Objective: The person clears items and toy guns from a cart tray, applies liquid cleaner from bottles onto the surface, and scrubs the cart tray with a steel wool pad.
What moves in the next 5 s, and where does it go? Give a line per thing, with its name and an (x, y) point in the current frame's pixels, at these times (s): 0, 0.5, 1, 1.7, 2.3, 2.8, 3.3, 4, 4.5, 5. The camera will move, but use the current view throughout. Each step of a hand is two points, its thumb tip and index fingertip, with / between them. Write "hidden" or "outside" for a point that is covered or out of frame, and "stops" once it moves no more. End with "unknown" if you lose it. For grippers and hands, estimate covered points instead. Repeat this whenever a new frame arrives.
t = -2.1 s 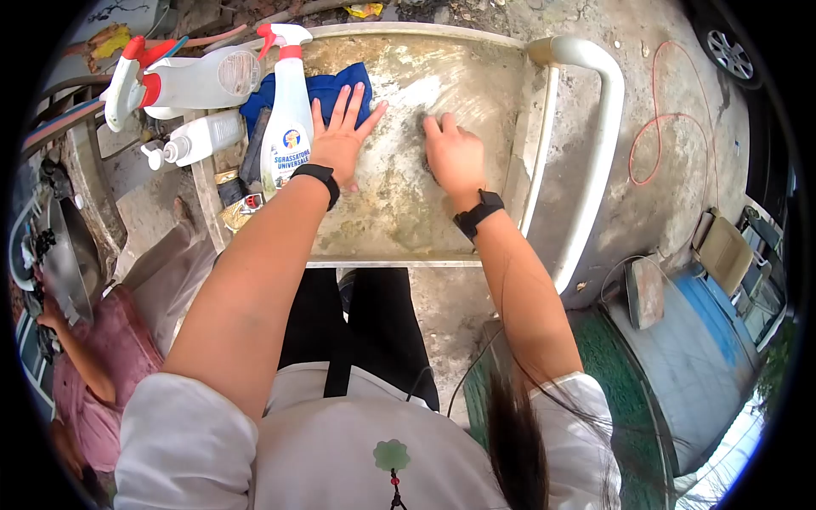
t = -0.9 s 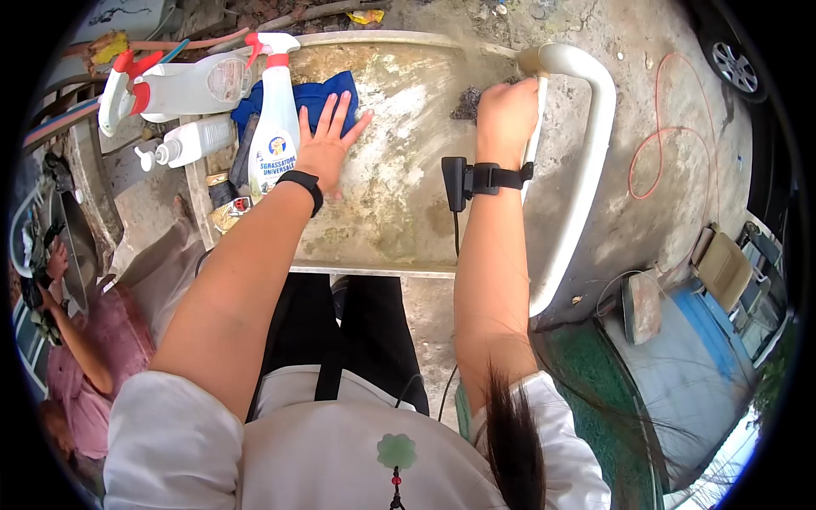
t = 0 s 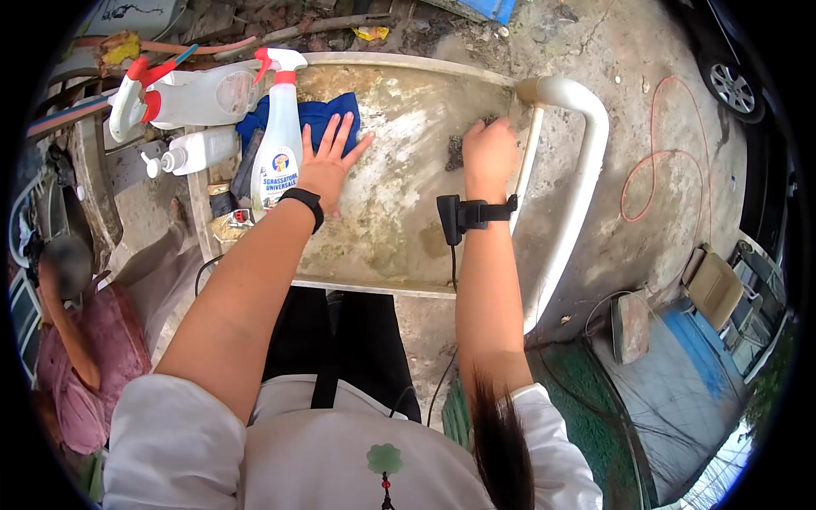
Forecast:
steel wool pad: (464, 145) (454, 115) (431, 101) (497, 96) (489, 85) (497, 97) (502, 118) (502, 96) (503, 98) (497, 101)
right hand: (483, 125)/(493, 129) (458, 97)/(467, 88) (441, 101)/(435, 95) (490, 101)/(490, 102) (488, 94)/(491, 92) (495, 107)/(494, 108) (492, 129)/(491, 131) (500, 101)/(500, 102) (499, 104)/(499, 108) (496, 112)/(497, 116)

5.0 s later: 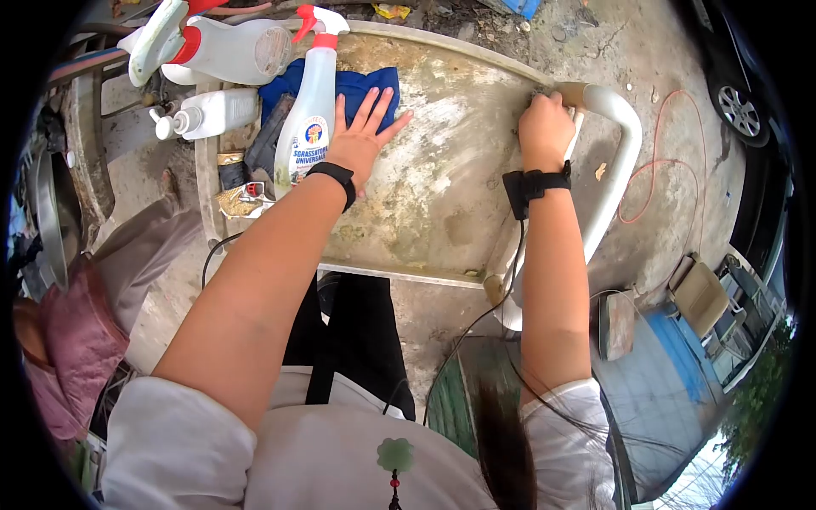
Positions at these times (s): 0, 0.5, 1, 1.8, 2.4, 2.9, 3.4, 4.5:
steel wool pad: (539, 99) (520, 116) (505, 145) (489, 114) (469, 141) (496, 112) (524, 113) (493, 124)
right hand: (537, 110)/(536, 113) (517, 125)/(519, 119) (511, 151)/(512, 141) (497, 119)/(494, 106) (475, 149)/(469, 134) (507, 124)/(499, 108) (535, 120)/(532, 110) (497, 112)/(495, 102)

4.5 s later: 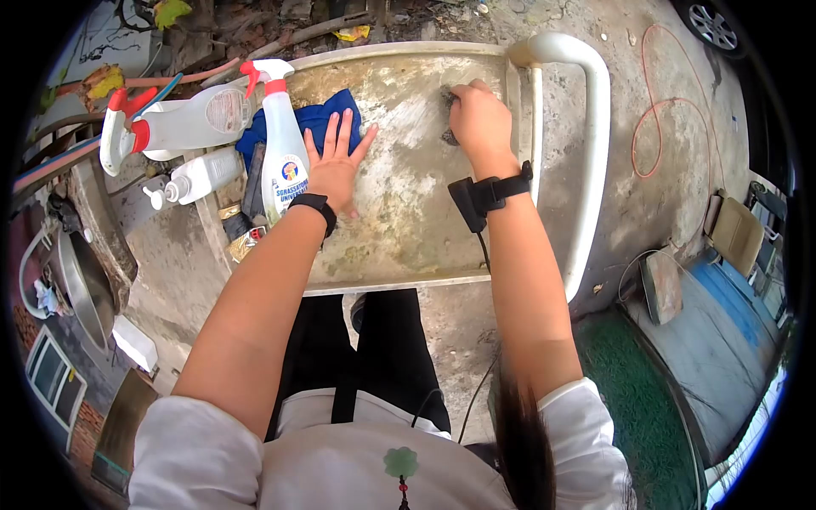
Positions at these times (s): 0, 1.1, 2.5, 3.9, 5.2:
steel wool pad: (455, 112) (394, 189) (442, 154) (436, 214) (456, 224)
right hand: (455, 99)/(450, 90) (405, 193)/(406, 182) (444, 148)/(451, 142) (435, 223)/(436, 217) (459, 240)/(456, 225)

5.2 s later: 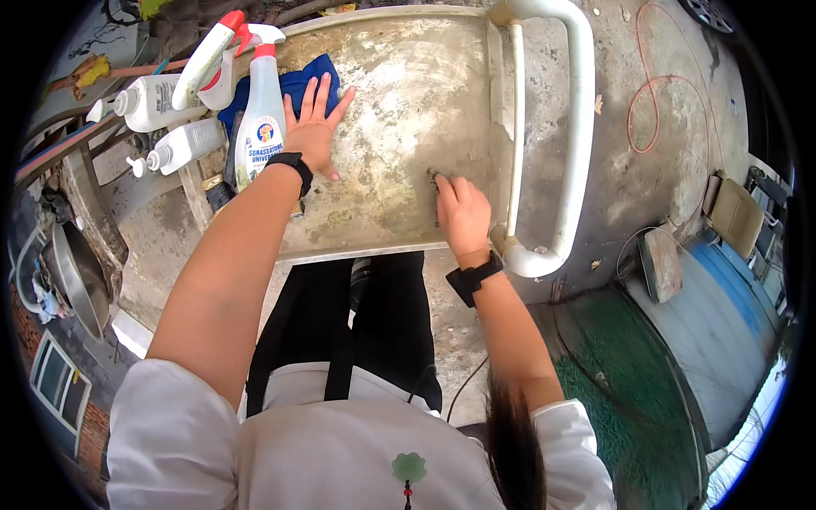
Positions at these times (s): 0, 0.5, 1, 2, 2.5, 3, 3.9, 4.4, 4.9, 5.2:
steel wool pad: (437, 181) (401, 192) (419, 154) (460, 174) (438, 200) (439, 229) (465, 208) (476, 172) (463, 183) (470, 156)
right hand: (441, 198)/(437, 182) (407, 203)/(405, 195) (431, 164)/(428, 158) (461, 190)/(457, 187) (445, 206)/(442, 207) (441, 231)/(440, 235) (473, 212)/(471, 215) (482, 171)/(479, 177) (467, 189)/(465, 193) (471, 161)/(472, 166)

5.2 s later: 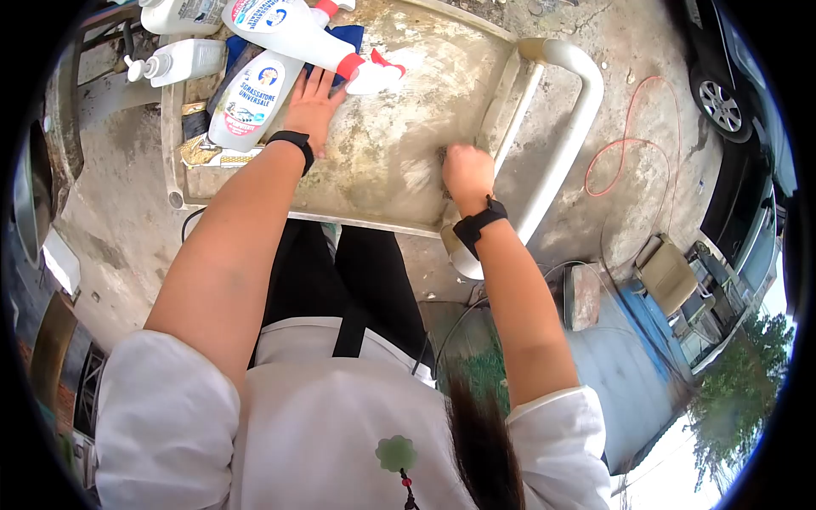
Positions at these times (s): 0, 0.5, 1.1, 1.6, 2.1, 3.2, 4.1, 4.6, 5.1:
steel wool pad: (450, 158) (440, 158) (458, 135) (466, 118) (459, 122) (455, 77) (458, 51) (460, 141) outside
left hand: (316, 155)/(348, 85) (316, 151)/(353, 78) (317, 141)/(352, 72) (317, 137)/(353, 78) (314, 127)/(349, 85) (313, 150)/(349, 83) stops
right hand: (450, 163)/(449, 167) (443, 161)/(443, 167) (465, 137)/(464, 140) (467, 127)/(466, 128) (465, 121)/(467, 123) (456, 90)/(455, 81) (466, 59)/(465, 53) (466, 128)/(464, 131) (519, 4)/(515, 0)

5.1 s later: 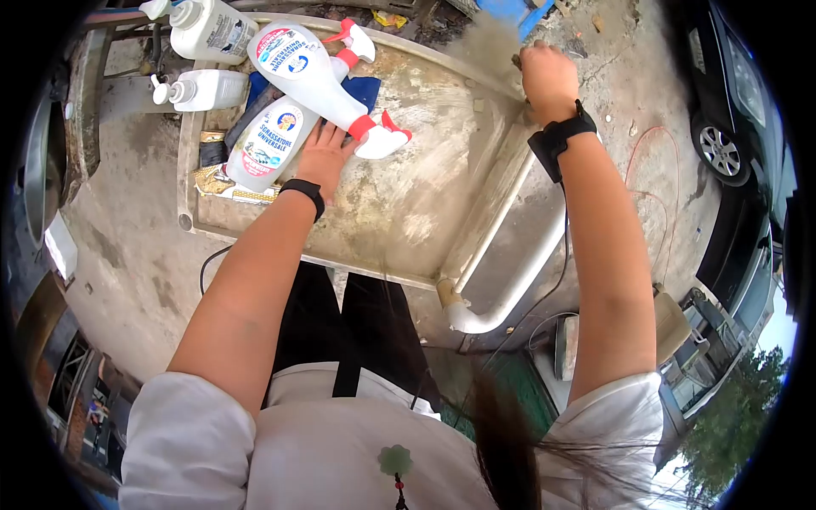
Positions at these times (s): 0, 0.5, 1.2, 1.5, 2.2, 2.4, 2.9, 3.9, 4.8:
steel wool pad: (522, 60) (481, 112) (436, 83) (510, 89) (502, 114) (497, 115) (489, 145) (455, 185) (448, 194)
right hand: (530, 69)/(526, 64) (481, 122)/(480, 110) (450, 91)/(448, 84) (512, 91)/(511, 86) (503, 124)/(502, 115) (505, 127)/(504, 115) (490, 149)/(492, 138) (455, 181)/(460, 174) (459, 192)/(463, 188)

